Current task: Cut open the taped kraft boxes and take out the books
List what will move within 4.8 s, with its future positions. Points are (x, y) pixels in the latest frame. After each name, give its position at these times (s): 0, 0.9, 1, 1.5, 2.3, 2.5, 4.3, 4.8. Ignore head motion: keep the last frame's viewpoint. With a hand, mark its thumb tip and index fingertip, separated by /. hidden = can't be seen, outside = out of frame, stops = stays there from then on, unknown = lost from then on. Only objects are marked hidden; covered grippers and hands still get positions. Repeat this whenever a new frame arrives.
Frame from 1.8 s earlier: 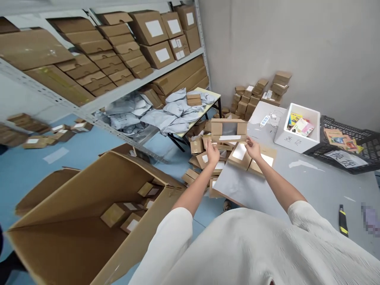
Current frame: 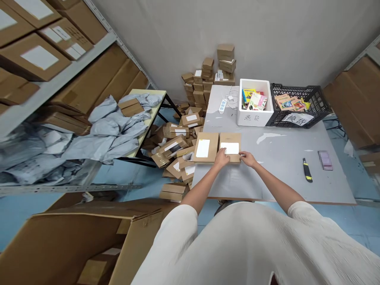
taped kraft box with white label: (230, 147) (257, 149) (259, 150) (263, 157) (260, 156) (262, 156) (268, 155) (267, 152)
left hand: (228, 157)/(228, 145) (261, 166)/(259, 155) (262, 167)/(260, 156) (257, 171)/(260, 163) (251, 160)/(245, 151) (255, 158)/(249, 148) (260, 155)/(254, 142) (257, 152)/(252, 146)
right hand: (241, 158)/(238, 154) (272, 160)/(269, 156) (273, 161)/(271, 156) (274, 169)/(273, 164) (279, 154)/(278, 151) (279, 153)/(279, 145) (285, 159)/(288, 147) (285, 153)/(284, 150)

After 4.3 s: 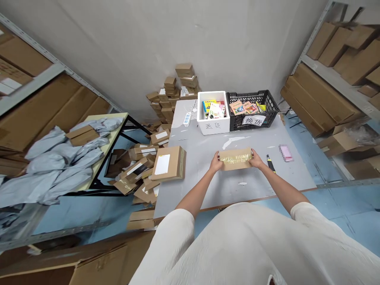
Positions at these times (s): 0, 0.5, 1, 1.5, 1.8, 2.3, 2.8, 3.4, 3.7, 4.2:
taped kraft box with white label: (236, 159) (234, 157) (235, 162) (236, 162) (235, 159) (236, 159) (227, 156) (224, 155) (227, 155) (230, 152)
left hand: (224, 161)/(218, 150) (221, 158)/(217, 153) (223, 162)/(220, 160) (222, 160)/(221, 156) (222, 157)/(219, 151) (223, 159)/(221, 161) (212, 161)/(213, 160) (217, 155)/(212, 151) (218, 157)/(216, 151) (231, 152)/(228, 146)
right hand: (248, 161)/(251, 148) (247, 155)/(248, 152) (247, 160)/(248, 156) (248, 163)/(247, 154) (247, 157)/(249, 148) (249, 158)/(249, 158) (242, 151)/(241, 151) (228, 156)/(233, 150) (233, 154)/(236, 150) (242, 148)/(239, 148)

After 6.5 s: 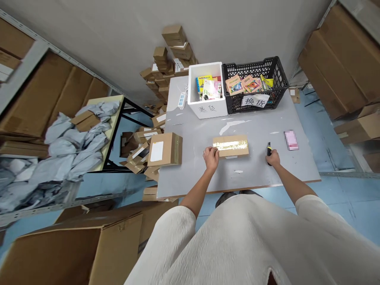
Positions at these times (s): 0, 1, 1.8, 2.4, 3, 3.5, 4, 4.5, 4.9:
black and yellow utility knife: (269, 152) (225, 146) (225, 146) (223, 146) (227, 146) (234, 144) (244, 143) (255, 143) (256, 143)
left hand: (217, 151)/(218, 150) (219, 156)/(224, 152) (219, 156)/(225, 152) (219, 155)/(224, 152) (217, 156)/(224, 153) (218, 157)/(223, 152) (221, 156)/(222, 150) (223, 155)/(225, 148) (239, 155)/(240, 146)
right hand: (267, 157)/(270, 152) (230, 147)/(230, 146) (231, 147)/(229, 145) (230, 147)/(229, 146) (232, 148)/(230, 146) (238, 146)/(236, 145) (246, 145)/(245, 144) (255, 143)/(253, 143) (255, 143)/(254, 144)

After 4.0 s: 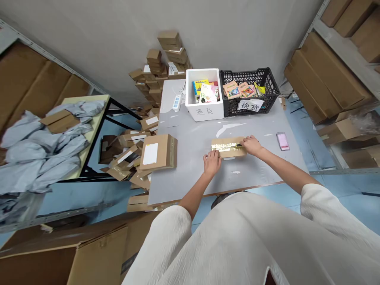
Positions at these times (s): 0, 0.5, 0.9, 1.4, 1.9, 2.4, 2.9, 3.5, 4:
black and yellow utility knife: (243, 143) (251, 144) (252, 143) (254, 143) (255, 144) (254, 145) (258, 148) (259, 152) (259, 148)
left hand: (219, 157)/(220, 151) (222, 156)/(223, 149) (237, 155)/(237, 147) (237, 156)/(235, 148) (237, 157)/(234, 148) (237, 157)/(235, 149) (237, 158)/(234, 149) (237, 157)/(234, 149) (237, 149)/(236, 144)
right hand: (244, 145)/(242, 145) (252, 144)/(250, 144) (252, 144)/(251, 144) (255, 143)/(253, 144) (259, 143)/(256, 145) (257, 143)/(253, 145) (255, 149)/(256, 151) (256, 152)/(256, 154) (256, 148)/(258, 149)

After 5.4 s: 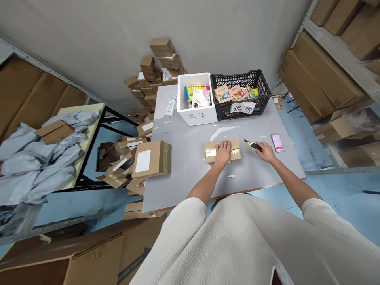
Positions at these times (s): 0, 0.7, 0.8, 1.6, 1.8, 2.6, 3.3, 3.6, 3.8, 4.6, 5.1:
taped kraft box with white label: (223, 151) (223, 151) (223, 151) (220, 151) (215, 153) (212, 156) stops
black and yellow utility knife: (255, 146) (230, 142) (232, 143) (234, 144) (235, 149) (239, 150) (236, 151) (243, 157) (244, 153) (239, 155) (238, 155)
left hand: (231, 150)/(232, 141) (220, 161)/(218, 154) (217, 159)/(215, 153) (228, 163)/(220, 147) (218, 167)/(222, 148) (221, 166)/(222, 156) (221, 166)/(223, 156) (222, 165)/(222, 153) (221, 156)/(221, 149) (220, 153)/(222, 146) (220, 154)/(222, 145)
right hand: (256, 150)/(254, 143) (230, 146)/(230, 144) (231, 146)/(232, 144) (232, 146)/(233, 145) (231, 147)/(232, 148) (238, 153)/(240, 154) (237, 154)/(238, 154) (239, 160)/(243, 159) (239, 154)/(242, 155) (240, 157)/(235, 153) (237, 157)/(234, 152)

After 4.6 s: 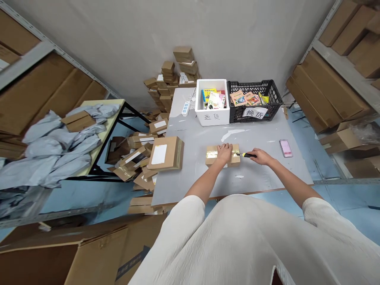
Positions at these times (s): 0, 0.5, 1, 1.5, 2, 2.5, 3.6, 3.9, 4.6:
taped kraft box with white label: (223, 154) (223, 155) (223, 156) (223, 157) (223, 157) (223, 158) (229, 158) (226, 149) (231, 157)
black and yellow utility knife: (249, 155) (248, 156) (250, 155) (248, 155) (252, 154) (252, 154) (246, 147) (245, 151) (247, 144)
left hand: (232, 152)/(233, 146) (231, 153)/(233, 145) (232, 152)/(233, 146) (232, 152)/(233, 146) (232, 152)/(233, 146) (232, 155)/(231, 148) (221, 152)/(214, 145) (221, 158)/(212, 148) (218, 152)/(215, 148)
right hand: (251, 158)/(245, 153) (248, 157)/(245, 153) (249, 157)/(245, 153) (249, 157)/(245, 152) (253, 156)/(248, 152) (254, 157)/(249, 151) (245, 151)/(245, 148) (243, 153)/(243, 152) (247, 147)/(248, 146)

